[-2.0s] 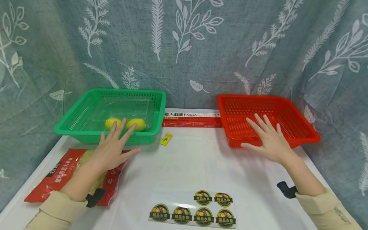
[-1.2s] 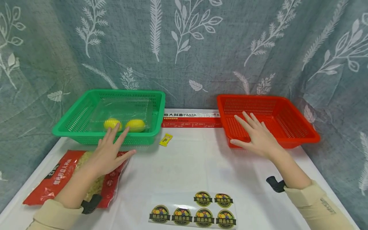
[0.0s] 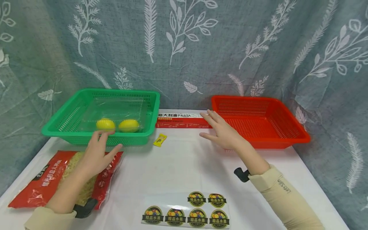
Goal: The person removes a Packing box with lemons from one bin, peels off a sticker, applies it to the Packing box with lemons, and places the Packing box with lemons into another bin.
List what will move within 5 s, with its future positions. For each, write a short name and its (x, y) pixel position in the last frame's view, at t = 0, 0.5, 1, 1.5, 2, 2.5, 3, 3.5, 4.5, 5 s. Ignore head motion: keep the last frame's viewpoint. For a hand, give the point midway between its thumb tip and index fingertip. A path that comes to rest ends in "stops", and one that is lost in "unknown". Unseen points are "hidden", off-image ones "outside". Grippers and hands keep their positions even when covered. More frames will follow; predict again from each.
left hand: (113, 138) (106, 139) (106, 140) (106, 140) (100, 138) (99, 136) stops
right hand: (193, 124) (178, 122) (170, 122) (164, 123) (157, 125) (152, 122) (147, 121) (145, 119) (136, 117) (129, 119)

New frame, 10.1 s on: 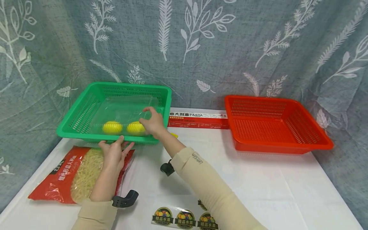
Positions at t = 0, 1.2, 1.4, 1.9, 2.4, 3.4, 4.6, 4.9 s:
clear plastic box with two lemons: (124, 116) (130, 110) (131, 109) (135, 107) (143, 107) (165, 113) (190, 127) (190, 132)
right hand: (136, 115) (146, 110) (148, 109) (155, 106) (165, 107) (188, 114) (214, 132) (216, 137)

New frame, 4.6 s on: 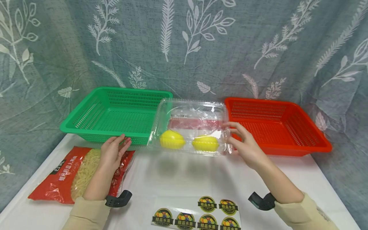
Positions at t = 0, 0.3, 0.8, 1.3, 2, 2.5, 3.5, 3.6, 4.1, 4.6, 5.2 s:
clear plastic box with two lemons: (191, 127) (192, 131) (197, 140) (199, 146) (199, 152) stops
right hand: (216, 131) (217, 136) (222, 144) (225, 150) (223, 155) (222, 157) (220, 156) (220, 156) (219, 157) (219, 157) (220, 154)

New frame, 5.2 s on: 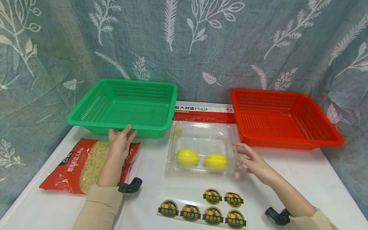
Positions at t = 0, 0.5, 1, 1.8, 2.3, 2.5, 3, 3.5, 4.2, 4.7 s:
left hand: (121, 122) (122, 124) (123, 128) (140, 145) (151, 159) (157, 165) (176, 180) (183, 188) (187, 196) (187, 197)
right hand: (224, 149) (227, 151) (233, 150) (234, 159) (228, 169) (223, 173) (211, 182) (205, 187) stops

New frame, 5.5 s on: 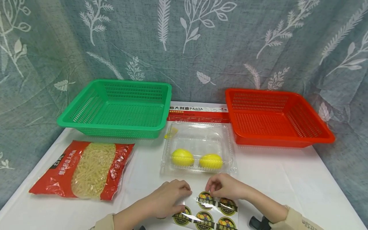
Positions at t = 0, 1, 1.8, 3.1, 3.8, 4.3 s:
round black and yellow fruit sticker: (206, 201) (209, 201) (209, 196) (206, 183) (203, 175) (202, 164)
sheet of fruit stickers: (196, 211) (197, 205) (199, 202) stops
left hand: (182, 199) (184, 194) (187, 188) (190, 177) (187, 172) (186, 163)
right hand: (202, 191) (203, 191) (204, 185) (203, 173) (203, 169) (203, 164)

